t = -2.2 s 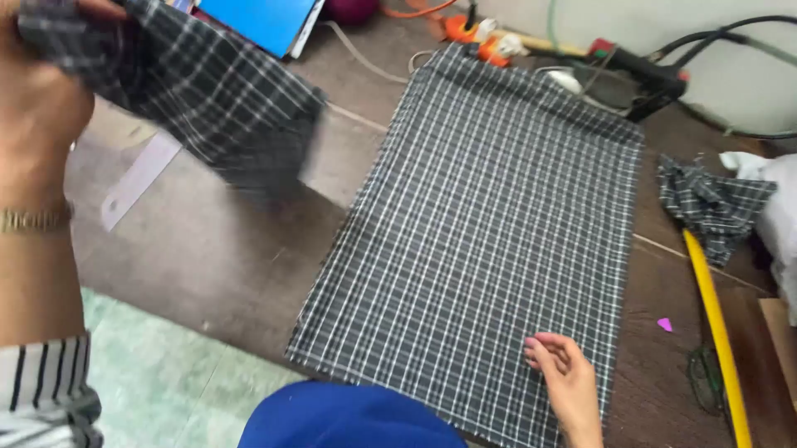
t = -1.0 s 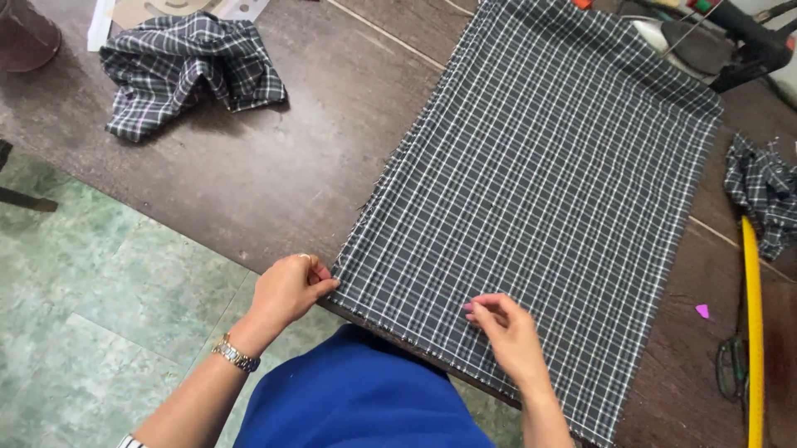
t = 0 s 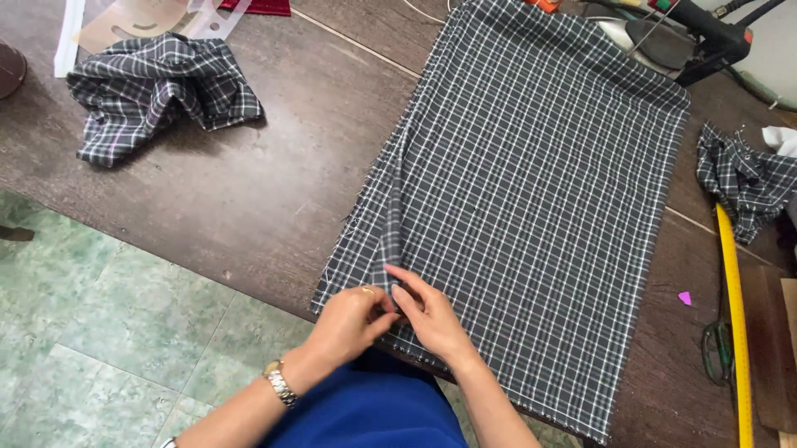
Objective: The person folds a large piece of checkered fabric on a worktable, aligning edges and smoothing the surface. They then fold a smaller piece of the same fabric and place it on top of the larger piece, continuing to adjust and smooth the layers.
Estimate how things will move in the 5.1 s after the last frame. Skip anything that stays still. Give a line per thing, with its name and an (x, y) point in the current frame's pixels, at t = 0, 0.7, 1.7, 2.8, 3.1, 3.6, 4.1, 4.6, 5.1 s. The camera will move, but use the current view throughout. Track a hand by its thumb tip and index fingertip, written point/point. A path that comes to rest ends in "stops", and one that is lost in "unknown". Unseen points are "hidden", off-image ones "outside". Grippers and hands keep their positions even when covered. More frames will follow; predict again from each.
large checkered fabric: (513, 218) (520, 204) (513, 210) (511, 203) (513, 205) (511, 208) (510, 206) (507, 197) (515, 198)
left hand: (393, 319)/(389, 314) (294, 263)/(294, 261) (320, 281)/(309, 278) (326, 273)/(306, 270) (329, 271)/(309, 271) (330, 269)/(309, 273) (333, 267)/(312, 273) (328, 264)/(310, 245) (357, 227)/(343, 210)
right hand: (394, 288)/(385, 266) (436, 290)/(436, 279) (435, 292)/(432, 282) (433, 255)/(434, 260) (441, 253)/(443, 250) (512, 272)/(504, 255) (572, 285)/(563, 273) (575, 274)/(580, 276) (578, 278)/(580, 276)

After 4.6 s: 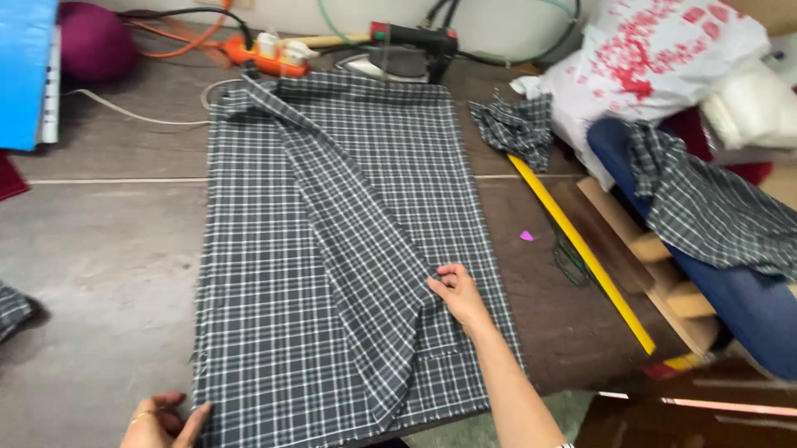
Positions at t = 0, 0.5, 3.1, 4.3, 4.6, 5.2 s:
large checkered fabric: (349, 243) (356, 240) (351, 248) (206, 249) (214, 253) (224, 264)
left hand: (209, 409)/(179, 402) (213, 358)/(192, 348) unknown
right hand: (429, 278)/(437, 275) (433, 280)/(440, 274) (246, 104)/(236, 97) (278, 206)/(282, 202) (229, 198)/(224, 194) (254, 192)/(217, 172)

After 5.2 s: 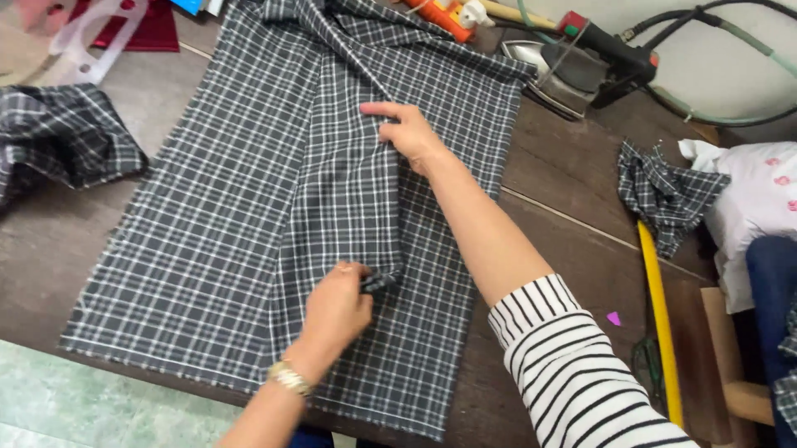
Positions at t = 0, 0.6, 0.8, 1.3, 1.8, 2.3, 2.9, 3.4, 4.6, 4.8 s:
large checkered fabric: (324, 199) (430, 240) (453, 255) (463, 252) (473, 250) (482, 241) (472, 242) (450, 250) (387, 276) (382, 275)
left hand: (363, 297)/(368, 276) (617, 413)/(642, 375) (676, 440)/(696, 405) outside/(724, 438) outside outside outside (423, 302)/(426, 267) (255, 371)/(285, 359) (256, 366)/(288, 355)
right hand: (383, 142)/(358, 106) (679, 202)/(649, 152) (735, 236)/(712, 189) (769, 272)/(755, 224) (796, 288)/(782, 242) outside outside/(794, 254) (530, 282)/(551, 254) (412, 403)/(393, 399) (412, 400)/(394, 396)

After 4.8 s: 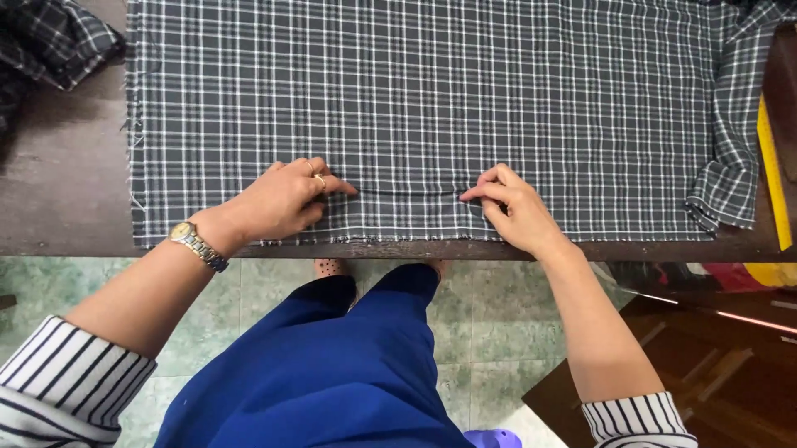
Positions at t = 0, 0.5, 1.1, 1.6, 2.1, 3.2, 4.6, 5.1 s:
large checkered fabric: (417, 68) (416, 68) (428, 66) (443, 67) (442, 74) (418, 48) (432, 19) (449, 21)
left hand: (317, 210)/(345, 194) (316, 217)/(346, 204) (369, 177)/(376, 133) (346, 188)/(351, 138) (348, 188)/(352, 138) (278, 107)/(242, 54) unknown
right hand: (486, 201)/(466, 202) (484, 202)/(466, 203) (444, 152)/(445, 120) (518, 189)/(491, 196) (527, 174)/(500, 177) (585, 114)/(603, 88) (588, 75)/(606, 47) (760, 194)/(793, 204)

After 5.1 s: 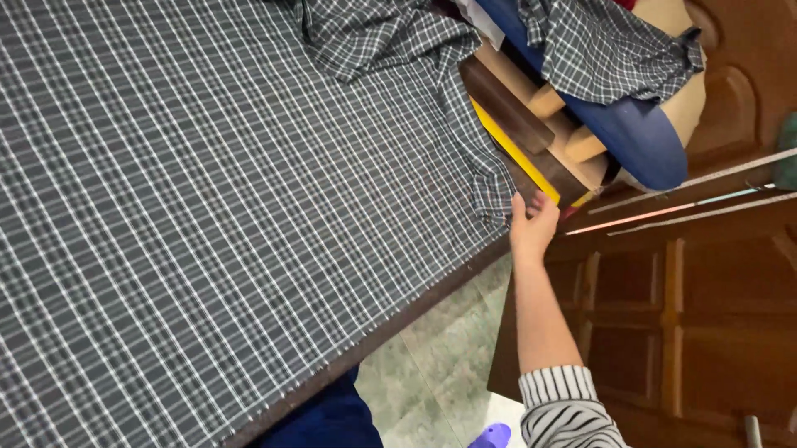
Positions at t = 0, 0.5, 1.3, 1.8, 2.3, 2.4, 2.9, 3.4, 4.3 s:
large checkered fabric: (205, 174) (223, 223) (240, 177) (204, 235) (210, 233) (215, 221) (196, 241) (205, 235) (185, 251)
right hand: (516, 197)/(538, 194) (484, 213)/(497, 217) (509, 219)/(497, 209) unknown

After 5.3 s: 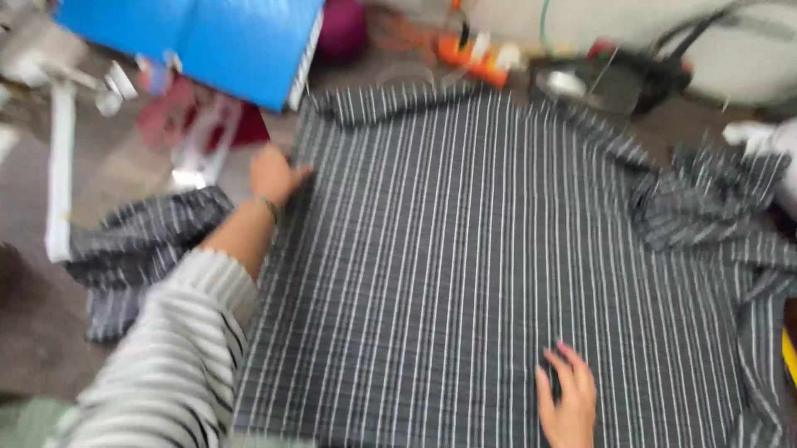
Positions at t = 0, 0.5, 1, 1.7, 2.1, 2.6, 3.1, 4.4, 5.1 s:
large checkered fabric: (486, 280) (452, 265) (454, 272) (537, 314) (578, 339) (589, 354) stops
right hand: (542, 371)/(547, 353) (528, 368)/(533, 353) (538, 362)/(542, 344) (688, 441)/(689, 414) outside outside outside outside outside

